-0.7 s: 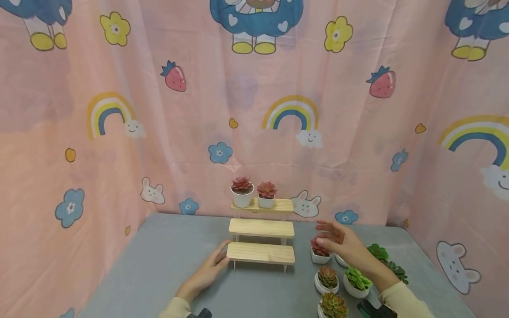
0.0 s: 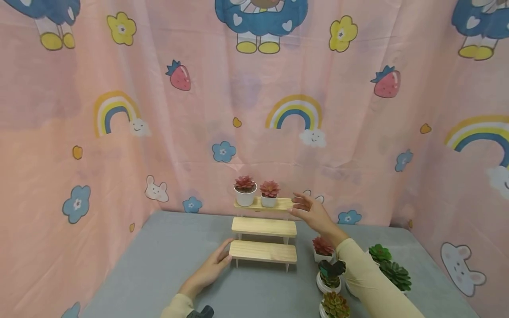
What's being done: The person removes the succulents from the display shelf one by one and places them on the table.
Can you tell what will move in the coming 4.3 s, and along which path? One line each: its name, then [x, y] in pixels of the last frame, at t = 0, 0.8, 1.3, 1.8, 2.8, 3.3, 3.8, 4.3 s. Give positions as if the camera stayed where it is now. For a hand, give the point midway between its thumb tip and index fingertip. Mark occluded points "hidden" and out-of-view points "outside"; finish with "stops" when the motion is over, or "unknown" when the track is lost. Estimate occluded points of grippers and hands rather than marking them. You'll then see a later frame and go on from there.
pink succulent in small white pot: [270, 193] [269, 194] [270, 194] [278, 197] [309, 223] [325, 239] [338, 252] [354, 265]
right hand: [298, 199] [280, 192] [277, 195] [286, 197] [318, 221] [332, 235] [347, 248] [364, 260]

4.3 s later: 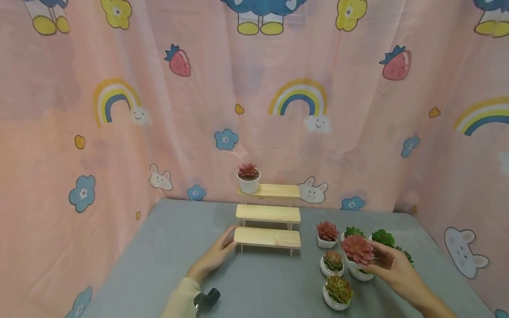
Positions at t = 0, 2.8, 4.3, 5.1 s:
pink succulent in small white pot: [357, 253] [379, 293] stops
right hand: [367, 248] [400, 276] [342, 228] [317, 218]

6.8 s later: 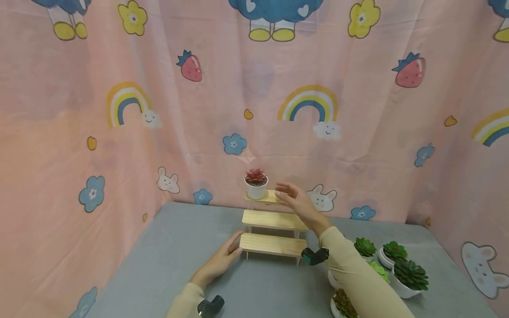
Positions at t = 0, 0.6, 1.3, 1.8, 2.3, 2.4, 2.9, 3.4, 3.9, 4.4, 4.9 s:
red succulent in round white pot: [256, 184] [256, 184] [256, 185] [259, 188] [269, 193] [272, 193] [286, 199] [298, 207] [323, 215] [344, 226] [370, 241]
right hand: [283, 187] [271, 182] [265, 179] [267, 183] [278, 187] [280, 188] [297, 194] [310, 202] [337, 210] [358, 218] [387, 236]

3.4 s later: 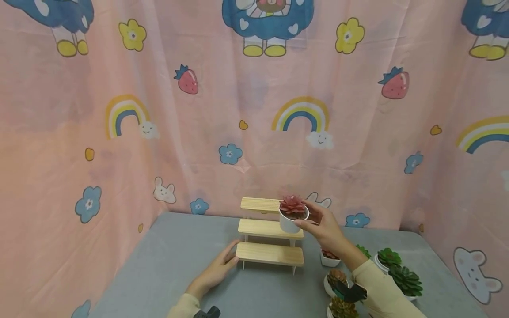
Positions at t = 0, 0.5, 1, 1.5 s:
red succulent in round white pot: [293, 214] [317, 221] [338, 231] [362, 246]
right hand: [303, 209] [330, 216] [351, 224] [378, 241]

